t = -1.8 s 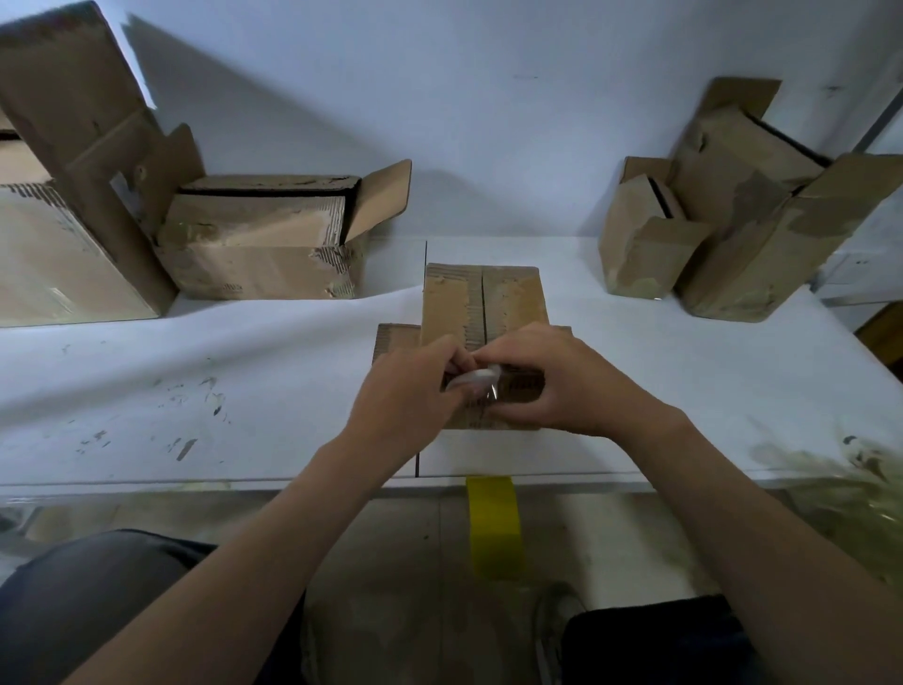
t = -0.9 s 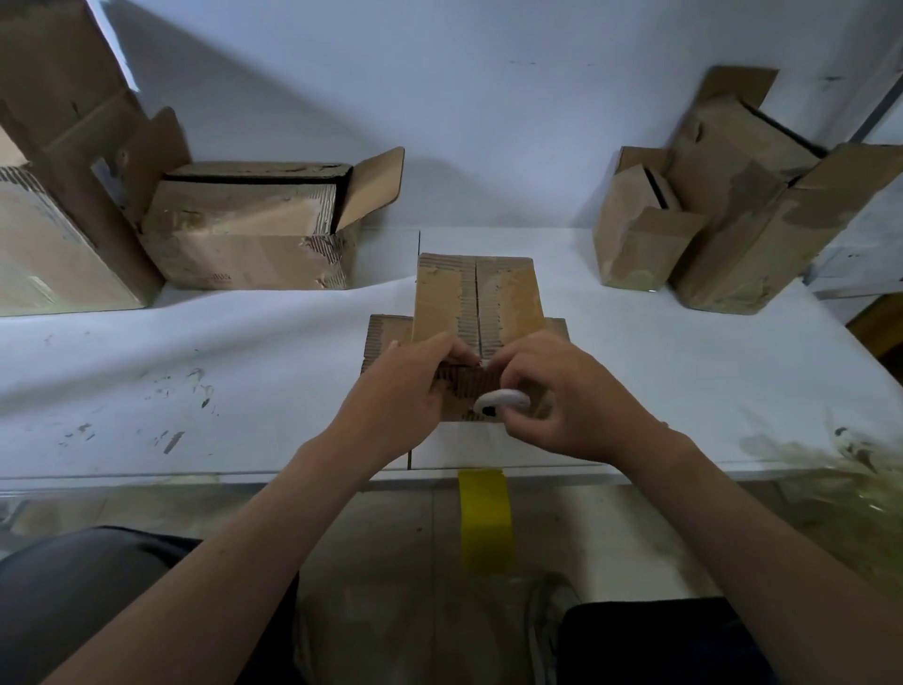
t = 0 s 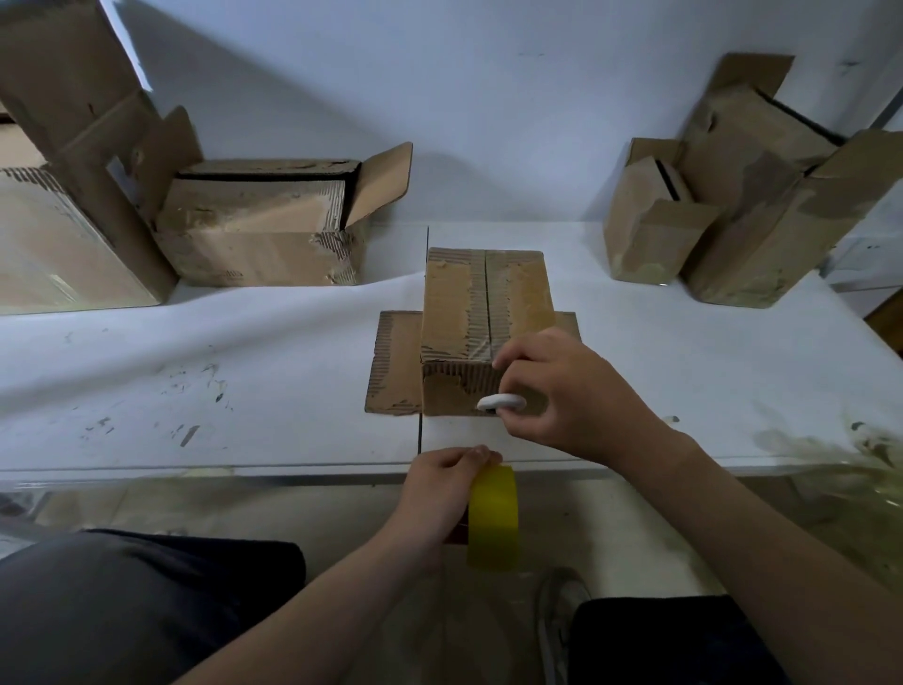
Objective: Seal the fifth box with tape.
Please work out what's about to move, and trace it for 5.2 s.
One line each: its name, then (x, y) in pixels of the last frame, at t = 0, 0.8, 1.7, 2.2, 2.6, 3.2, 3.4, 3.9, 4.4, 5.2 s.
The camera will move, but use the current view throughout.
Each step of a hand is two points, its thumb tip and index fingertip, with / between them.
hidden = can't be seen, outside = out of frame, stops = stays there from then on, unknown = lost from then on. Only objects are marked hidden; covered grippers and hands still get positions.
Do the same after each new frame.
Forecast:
small cardboard box: (483, 332) (482, 331) (490, 335) (476, 327) (462, 304) (469, 299) stops
yellow tape roll: (491, 517) (475, 535) (434, 513) (379, 491) (381, 485) (455, 362) (446, 366) (462, 385) (501, 373) (578, 342)
small white box cutter: (501, 404) (538, 422) (596, 402) (622, 394) stops
left hand: (484, 435)/(500, 452) (482, 457)/(497, 469) (466, 430)/(464, 459) (424, 415)/(418, 437) (418, 400)/(414, 442) (432, 339)/(446, 327) (422, 329)/(426, 335) (409, 339)/(416, 349) (416, 330)/(425, 329) (375, 303)/(386, 301)
right hand: (499, 414)/(506, 401) (533, 442)/(553, 425) (602, 374)/(610, 362) (482, 353)/(478, 325) (468, 364)/(466, 308) (428, 391)/(465, 293) (423, 405)/(441, 317) (447, 423)/(441, 351) (487, 411)/(477, 349) (555, 367)/(549, 339)

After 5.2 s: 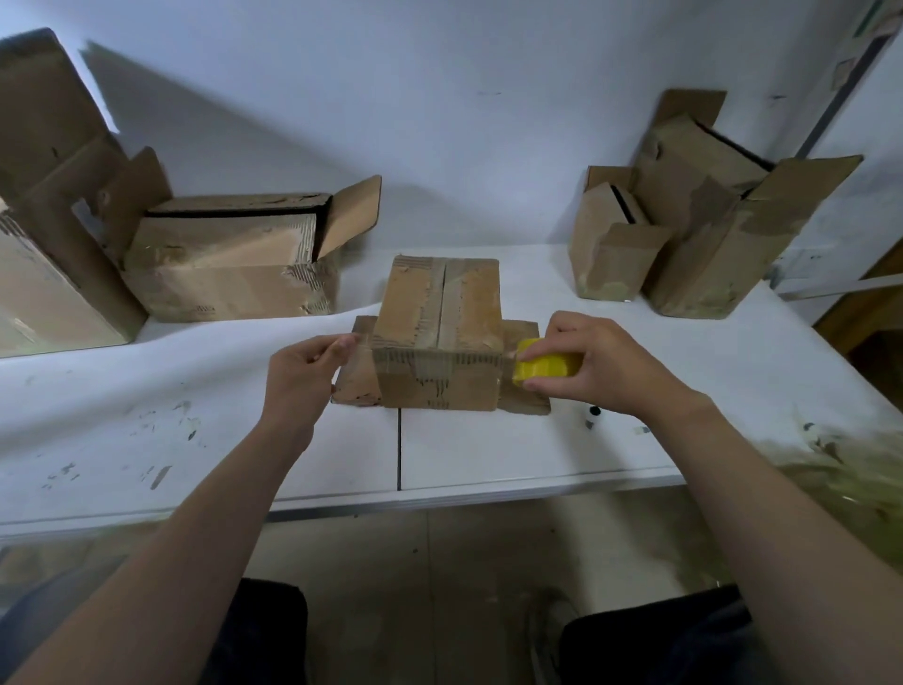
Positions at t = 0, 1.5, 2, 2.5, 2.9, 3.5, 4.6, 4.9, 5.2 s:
small cardboard box: (442, 335) (442, 335) (441, 319) (402, 337) (405, 338) (383, 323) (392, 336) (394, 333) (391, 329)
yellow tape roll: (545, 363) (547, 355) (528, 365) (507, 372) (506, 373) (459, 381) hidden hidden (495, 392)
left hand: (348, 333)/(360, 331) (355, 320)/(370, 321) (369, 320)/(384, 333) (331, 349)/(346, 366) (343, 352)/(352, 353) (432, 349)/(328, 291) (416, 360)/(359, 338) (384, 360)/(375, 335) (337, 354)/(348, 341)
right hand: (527, 387)/(519, 361) (529, 376)/(522, 349) (512, 379)/(507, 355) (490, 390)/(484, 364) (492, 387)/(485, 365) (434, 406)/(444, 338) (418, 358)/(446, 309) (429, 373)/(442, 323) (445, 374)/(437, 323)

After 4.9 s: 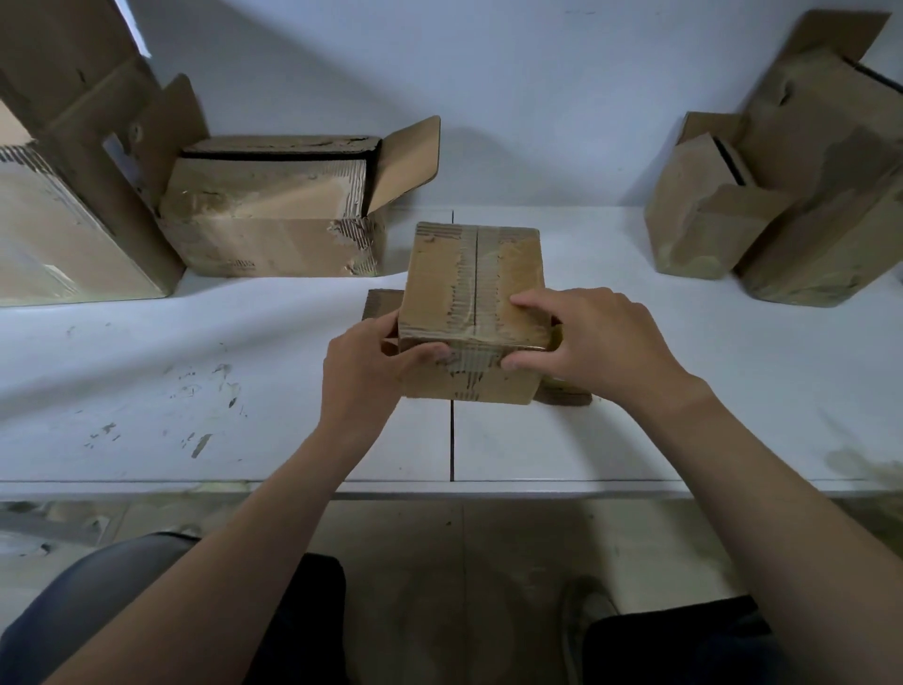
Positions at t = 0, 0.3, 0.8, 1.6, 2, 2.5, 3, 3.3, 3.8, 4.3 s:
small cardboard box: (473, 314) (468, 306) (452, 294) (460, 295) (460, 296) (514, 357) (528, 337) (524, 337) (528, 327) (551, 348)
yellow tape roll: hidden (572, 383) (516, 400) (515, 361) (516, 372) (464, 455) (455, 426) (461, 421) (475, 424) (497, 445)
left hand: (445, 338)/(437, 308) (391, 327)/(403, 312) (473, 333)/(430, 274) (496, 355)/(418, 292) (487, 357)/(419, 295) (457, 386)/(460, 303) (449, 361)/(427, 373) (455, 368)/(452, 376) (477, 366)/(466, 378) (489, 386)/(485, 386)
right hand: (498, 356)/(511, 297) (513, 357)/(505, 297) (476, 402)/(469, 304) (492, 390)/(511, 345) (490, 408)/(510, 354) (494, 356)/(494, 312) (427, 349)/(449, 302) (436, 351)/(453, 302) (444, 342)/(459, 294) (663, 322)/(656, 303)

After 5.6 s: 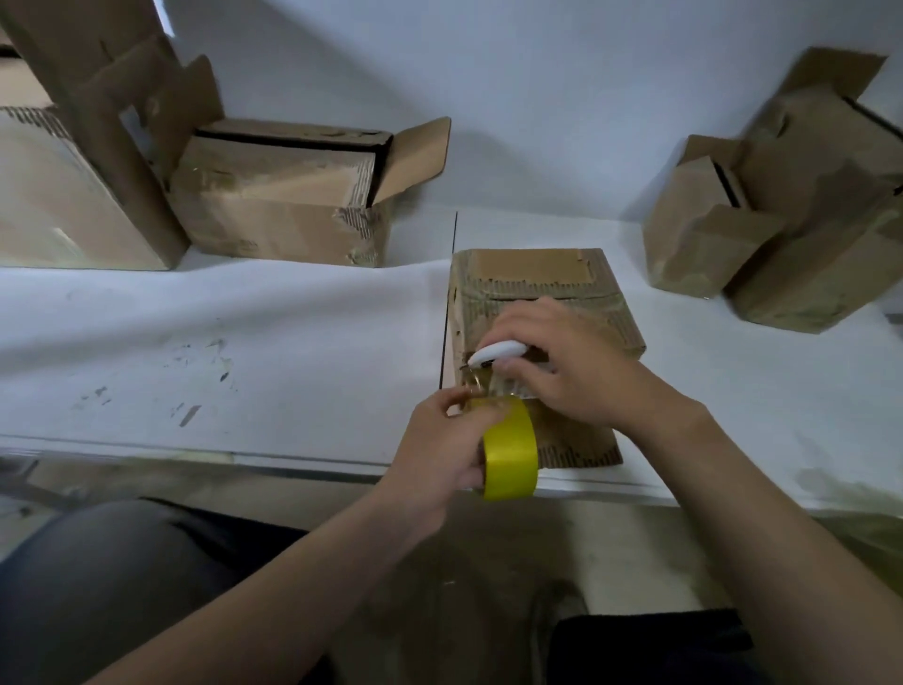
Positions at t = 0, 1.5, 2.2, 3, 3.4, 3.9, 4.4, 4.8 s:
small cardboard box: (542, 339) (529, 344) (532, 360) (568, 340) (449, 335) stops
yellow tape roll: (505, 448) (496, 471) (437, 364) (490, 347) (339, 302) (411, 338) (448, 342) (438, 360)
small white box cutter: (498, 352) (513, 386) (605, 323) (625, 325) (579, 315) (598, 345) (628, 394) (628, 394)
left hand: (506, 398)/(490, 388) (499, 413)/(484, 399) (413, 318)/(393, 300) (483, 305)/(470, 280) (362, 302)/(341, 248) (426, 318)/(421, 260) (435, 319)/(439, 310) (429, 305)/(425, 291)
right hand: (494, 362)/(476, 353) (505, 406)/(522, 394) (588, 312)/(601, 332) (618, 324)/(625, 345) (571, 305)/(581, 338) (475, 326)/(501, 276) (460, 325)/(478, 261) (441, 342)/(436, 286)

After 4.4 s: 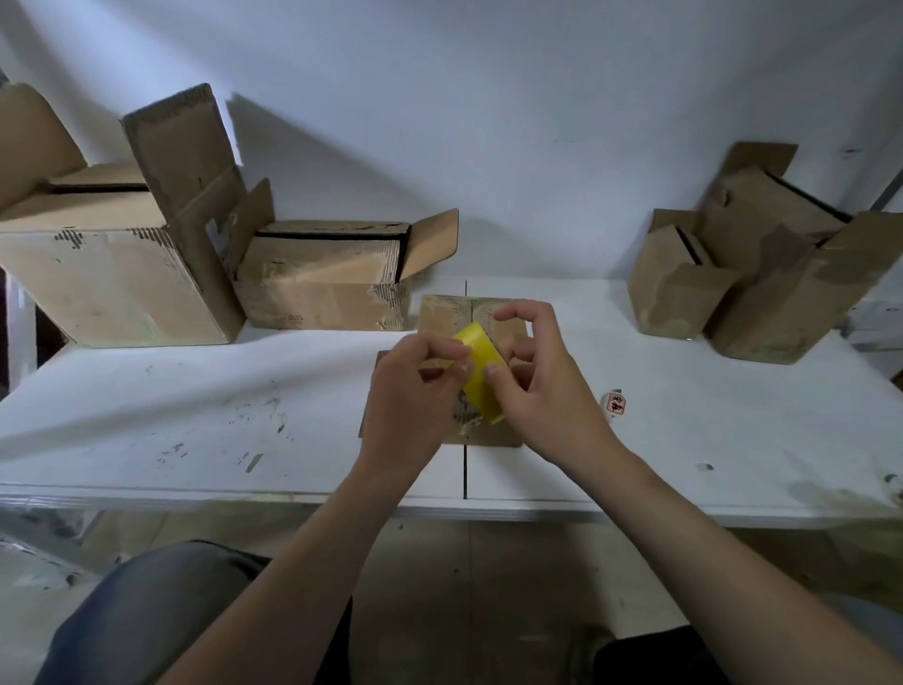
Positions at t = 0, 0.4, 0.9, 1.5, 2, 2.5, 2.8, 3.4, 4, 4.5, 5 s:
small cardboard box: (459, 360) (459, 360) (459, 360) (459, 360) (459, 360) (483, 354) (485, 343) (481, 346) stops
yellow tape roll: (481, 371) (476, 381) (511, 388) (577, 395) (598, 389) (564, 389) (551, 394) (543, 392) (558, 387) (551, 388) (550, 393)
left hand: (465, 362)/(468, 354) (460, 351)/(458, 340) (435, 336)/(438, 335) (413, 349)/(419, 348) (389, 367)/(392, 366) (409, 354)/(406, 347) (423, 335)/(398, 335) (460, 345)/(386, 323) (471, 345)/(413, 339) (458, 376)/(417, 346) (414, 371)/(415, 377)
right hand: (485, 365)/(496, 316) (473, 376)/(470, 334) (503, 412)/(489, 359) (570, 418)/(547, 386) (591, 413)/(576, 391) (558, 407)/(539, 387) (541, 408)/(527, 380) (526, 414)/(541, 369) (525, 412)/(530, 350) (512, 396)/(529, 352) (519, 398)/(526, 364)

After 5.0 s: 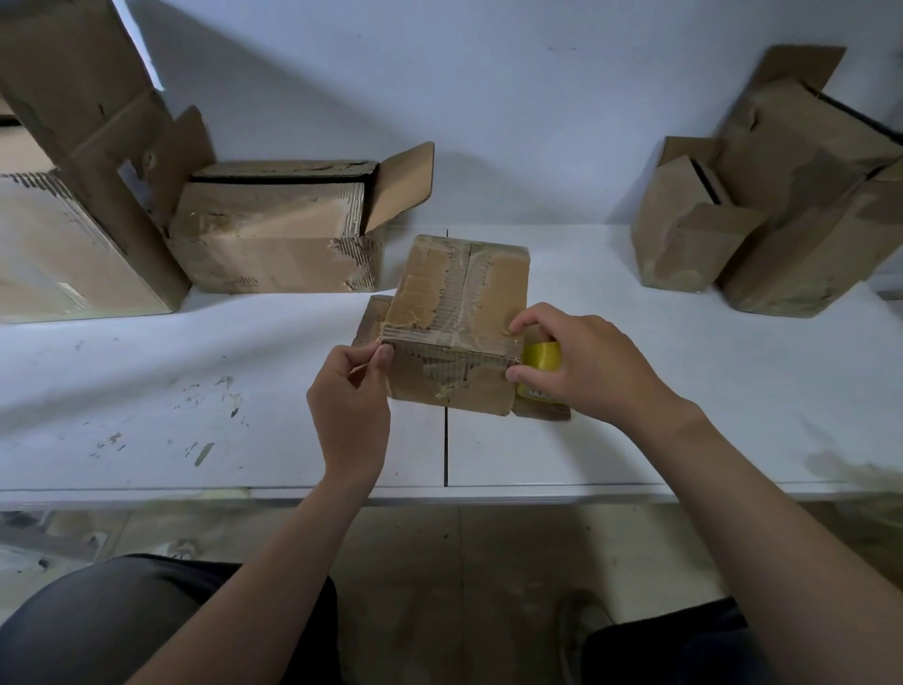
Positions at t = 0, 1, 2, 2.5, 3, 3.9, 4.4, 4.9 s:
small cardboard box: (457, 325) (468, 311) (501, 315) stops
yellow tape roll: (542, 367) (529, 397) (493, 411) (474, 387) (479, 387) (477, 413) stops
small white box cutter: hidden hidden (617, 370) (617, 370) (609, 365) (489, 329) (485, 295) (450, 321)
left hand: (380, 346)/(383, 352) (489, 347)/(410, 294) (463, 365)/(445, 295) (434, 346)/(409, 352) (466, 362)/(437, 357) (467, 374)/(452, 363) stops
right hand: (506, 373)/(514, 333) (504, 404)/(510, 358) (493, 388)/(488, 372) (484, 365)/(479, 357) (611, 371)/(609, 370) (483, 317)/(491, 312) (478, 313)/(462, 285) (463, 325)/(448, 290)

